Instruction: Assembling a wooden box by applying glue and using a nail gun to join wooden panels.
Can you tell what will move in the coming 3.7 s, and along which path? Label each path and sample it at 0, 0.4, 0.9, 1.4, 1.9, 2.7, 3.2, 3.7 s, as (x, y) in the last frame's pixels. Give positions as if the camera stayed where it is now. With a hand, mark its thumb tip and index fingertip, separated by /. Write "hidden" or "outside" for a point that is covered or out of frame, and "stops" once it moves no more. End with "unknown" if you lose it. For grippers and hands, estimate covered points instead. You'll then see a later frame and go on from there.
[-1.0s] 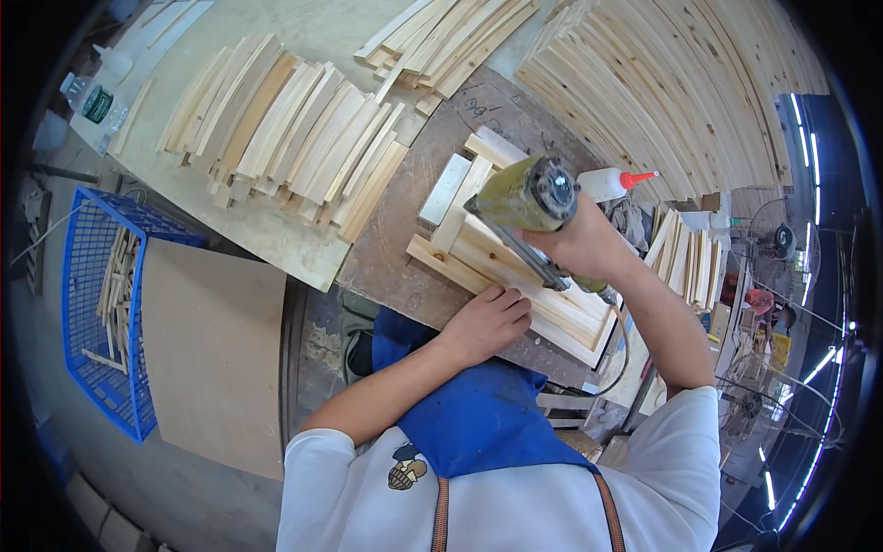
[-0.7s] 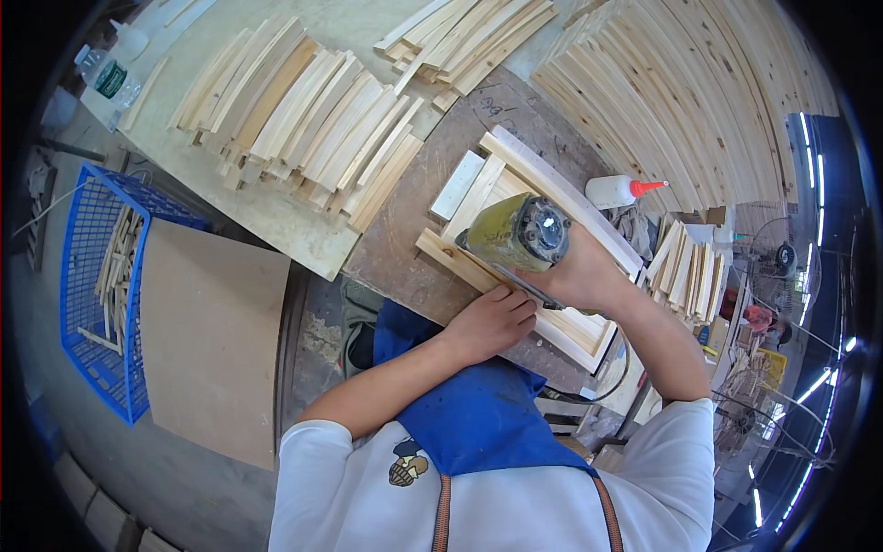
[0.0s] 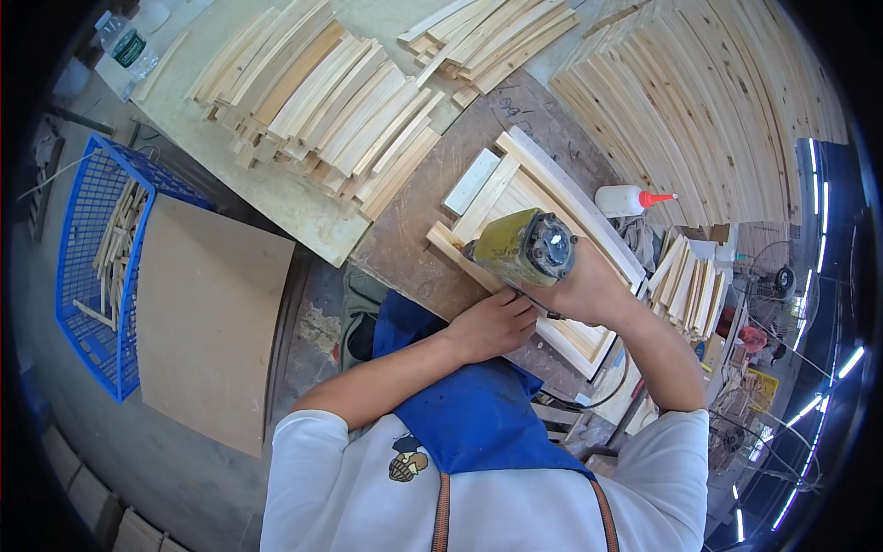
olive-green pneumatic nail gun: (524, 248) (548, 248) (591, 310) (552, 332) (578, 356) (598, 373) (626, 366) (602, 354)
left hand: (514, 334)/(525, 320) (515, 334)/(526, 320) (500, 327)/(502, 315) (466, 300)/(461, 293) (459, 298)/(453, 293) (444, 292)/(441, 286) (458, 309)/(478, 283) (452, 292)/(475, 271)
right hand: (525, 280)/(526, 265) (539, 282)/(537, 262) (576, 334)/(578, 307) (545, 363)/(546, 339) (565, 381)/(566, 359) (583, 390)/(591, 373) (610, 380)/(637, 372) (590, 375)/(621, 371)

